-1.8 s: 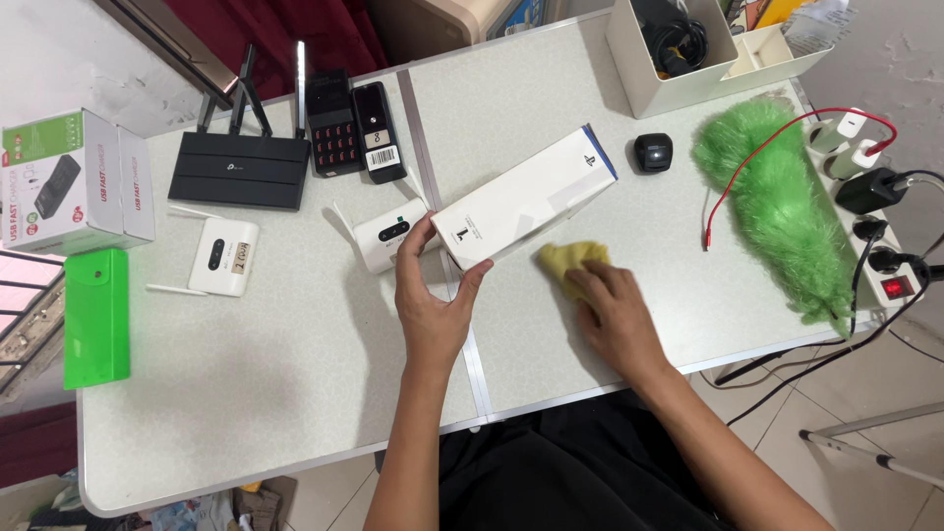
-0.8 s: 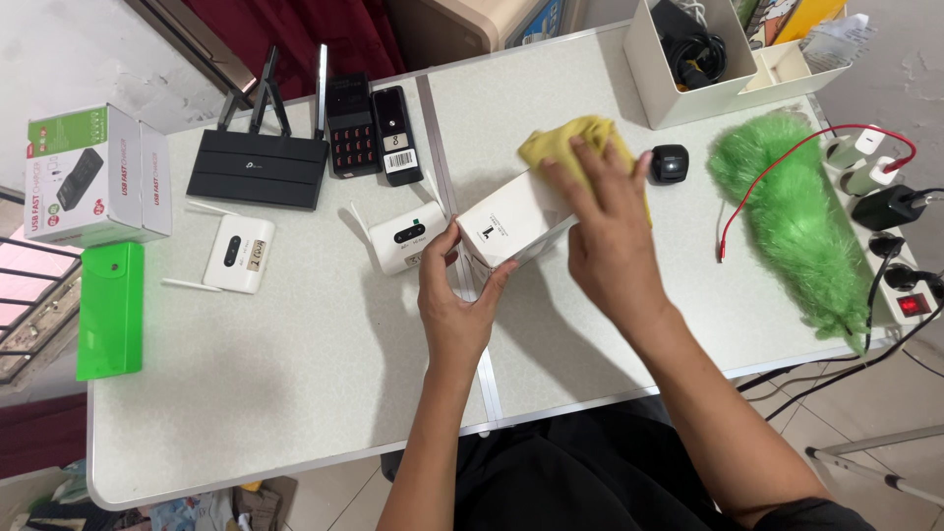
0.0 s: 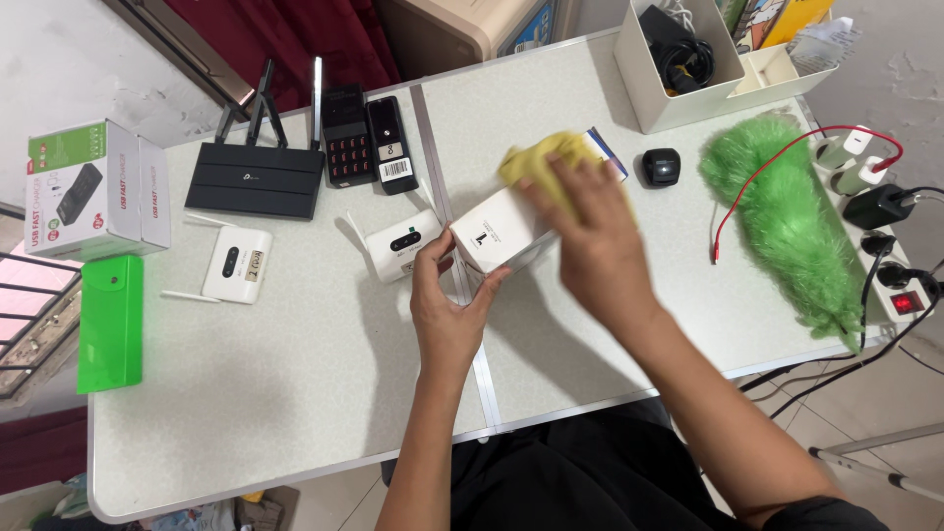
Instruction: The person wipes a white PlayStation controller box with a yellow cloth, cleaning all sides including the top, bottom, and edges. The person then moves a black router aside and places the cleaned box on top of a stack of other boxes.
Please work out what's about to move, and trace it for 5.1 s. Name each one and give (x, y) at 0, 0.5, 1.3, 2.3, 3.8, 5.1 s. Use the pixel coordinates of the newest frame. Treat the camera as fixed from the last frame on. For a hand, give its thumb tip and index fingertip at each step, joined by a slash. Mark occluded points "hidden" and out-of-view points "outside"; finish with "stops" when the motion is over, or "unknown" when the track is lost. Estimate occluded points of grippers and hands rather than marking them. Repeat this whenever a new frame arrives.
yellow cloth: (561, 173) (514, 210) (573, 161) (499, 213) (488, 225) (612, 264)
right hand: (575, 210)/(523, 178) (531, 248)/(484, 212) (574, 192)/(542, 157) (509, 249)/(470, 218) (506, 255)/(468, 236) (623, 305)/(609, 263)

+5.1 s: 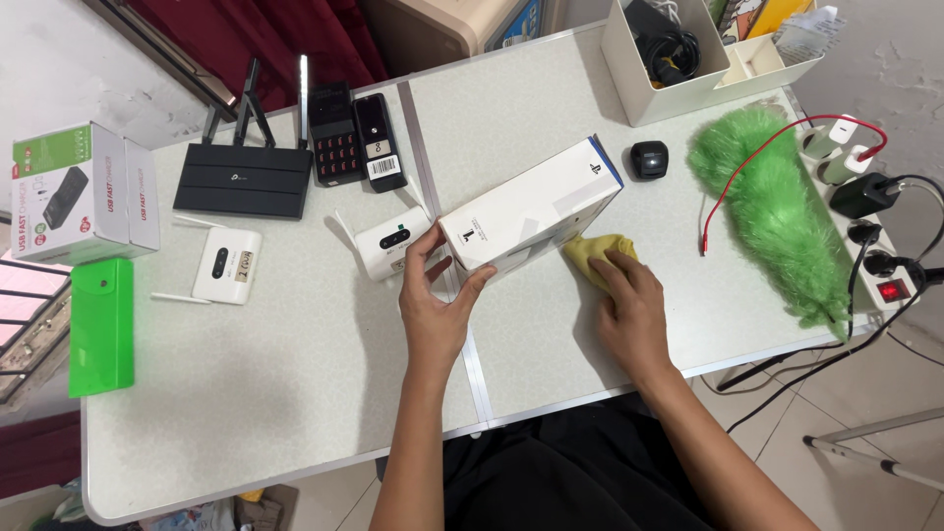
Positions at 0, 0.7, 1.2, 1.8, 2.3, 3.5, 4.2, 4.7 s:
white PlayStation controller box: (531, 207) (518, 224) (526, 224) (517, 227) stops
yellow cloth: (600, 261) (618, 245) (620, 258) (561, 241) (547, 184) (540, 212) (546, 248) (547, 248)
left hand: (496, 269)/(450, 229) (473, 266)/(427, 228) (482, 254)/(457, 234) (489, 269)/(450, 239) (487, 272)/(453, 243) (484, 271)/(451, 243) (484, 273)/(450, 240) (489, 256)/(475, 220)
right hand: (612, 302)/(597, 261) (631, 272)/(626, 226) (622, 283)/(621, 235) (558, 281)/(550, 233) (530, 214)/(528, 167) (529, 231)/(513, 201) (513, 278)/(517, 223) (516, 277)/(517, 223)

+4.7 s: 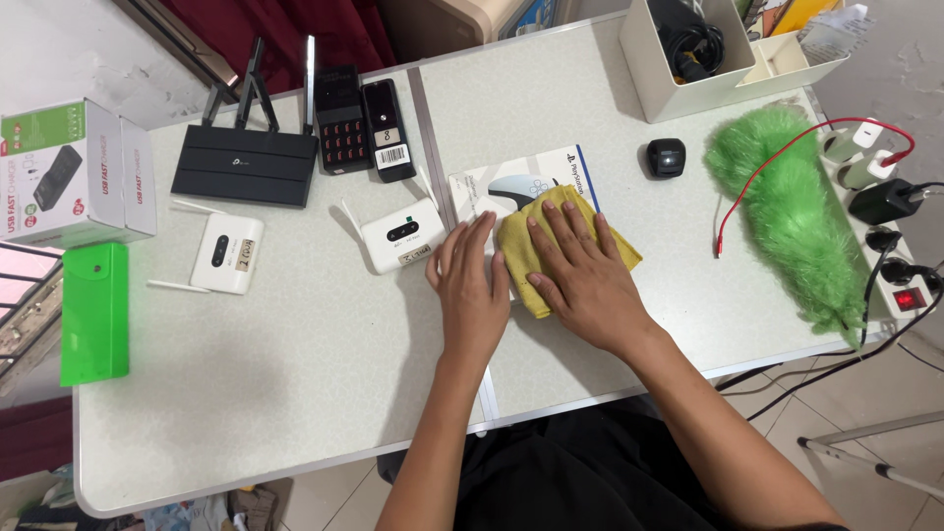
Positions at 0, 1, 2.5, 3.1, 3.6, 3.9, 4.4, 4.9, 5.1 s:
yellow cloth: (563, 248) (561, 262) (549, 253) (549, 199) (497, 202) (505, 249) (548, 287) (578, 238) (570, 195)
left hand: (502, 255)/(490, 216) (506, 258)/(501, 245) (496, 292)/(489, 261) (517, 308)/(493, 275) (515, 305)/(461, 269) (507, 305)/(435, 246) (496, 318)/(486, 260) (515, 310)/(484, 260) (516, 311)/(485, 260)
right hand: (531, 277)/(533, 221) (547, 275)/(539, 242) (511, 288)/(520, 233) (511, 234)/(514, 170) (460, 246)/(445, 191) (478, 290)/(447, 248) (538, 335)/(504, 313) (546, 256)/(537, 216) (530, 204)/(534, 159)

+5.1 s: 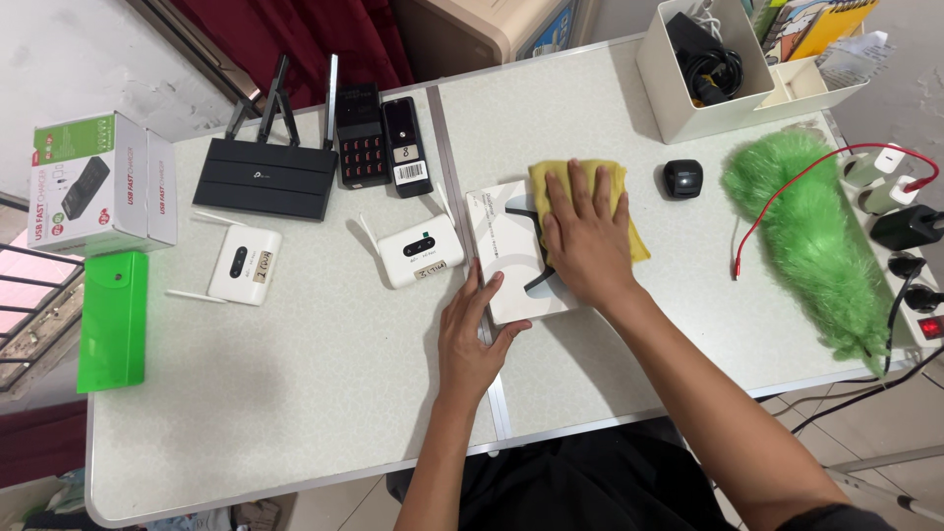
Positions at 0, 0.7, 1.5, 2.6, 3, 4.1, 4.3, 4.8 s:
yellow cloth: (587, 212) (520, 216) (605, 265) (541, 282) (593, 284) (512, 229) (525, 276) (587, 293)
left hand: (531, 327)/(501, 275) (531, 327)/(451, 262) (529, 326)/(486, 264) (525, 321)/(461, 262) (527, 328)/(483, 266) (523, 325)/(447, 261) (510, 317)/(441, 256) (522, 331)/(484, 262)
right hand: (547, 221)/(552, 176) (491, 254)/(468, 206) (591, 298)/(564, 258) (521, 329)/(481, 293) (573, 322)/(540, 285) (478, 272)/(455, 223) (499, 325)/(465, 285) (574, 338)/(536, 321)

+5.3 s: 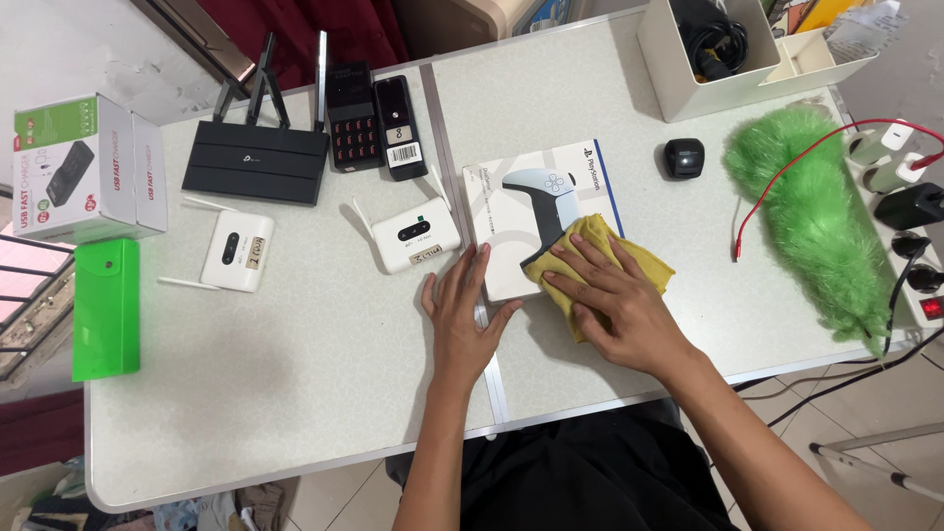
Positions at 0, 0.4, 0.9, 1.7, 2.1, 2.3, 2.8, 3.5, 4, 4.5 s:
yellow cloth: (597, 271) (595, 223) (539, 174) (546, 284) (600, 273) (611, 260) (581, 181) (517, 215) (570, 287) (589, 198)
left hand: (525, 306)/(485, 249) (525, 302)/(488, 249) (521, 304)/(485, 248) (505, 309)/(484, 249) (523, 307)/(482, 248) (526, 304)/(481, 248) (522, 305)/(478, 248) (515, 304)/(458, 256) (513, 316)/(485, 249) (527, 310)/(486, 248)
right hand: (579, 305)/(546, 273) (564, 231)/(570, 183) (485, 194)/(483, 140) (526, 338)/(490, 319) (577, 313)/(553, 297) (589, 278)/(569, 253) (532, 183)/(541, 133) (469, 252)/(450, 200) (560, 330)/(507, 303) (565, 224)/(553, 173)

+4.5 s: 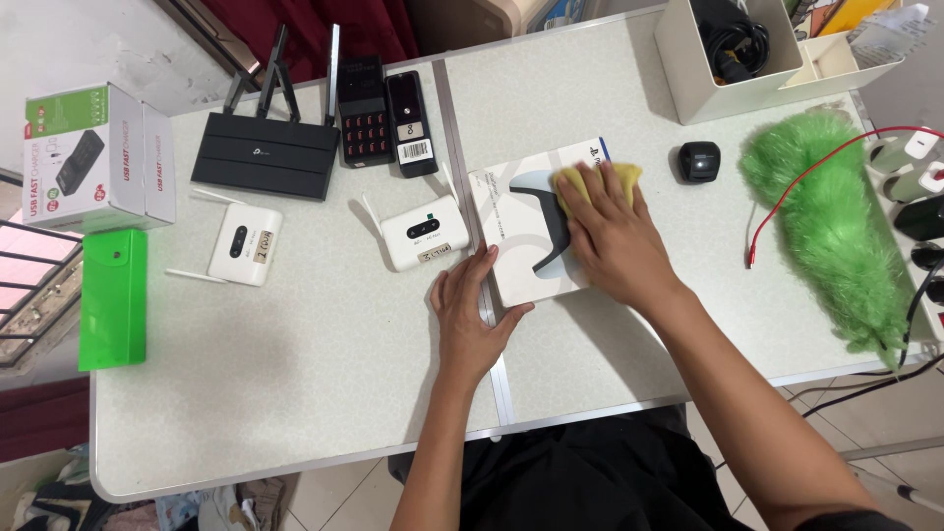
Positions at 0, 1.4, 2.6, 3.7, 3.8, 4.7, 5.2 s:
yellow cloth: (600, 201) (621, 260) (546, 272) (554, 234) (561, 242) (570, 233) (578, 206)
left hand: (534, 313)/(494, 250) (533, 313)/(483, 246) (510, 308)/(458, 239) (524, 313)/(492, 248) (527, 309)/(490, 246) stops
right hand: (575, 227)/(564, 175) (588, 289)/(554, 263) (502, 311)/(481, 273) (508, 260)/(502, 205) (520, 274)/(509, 221) (526, 269)/(520, 211) (527, 223)/(536, 166)

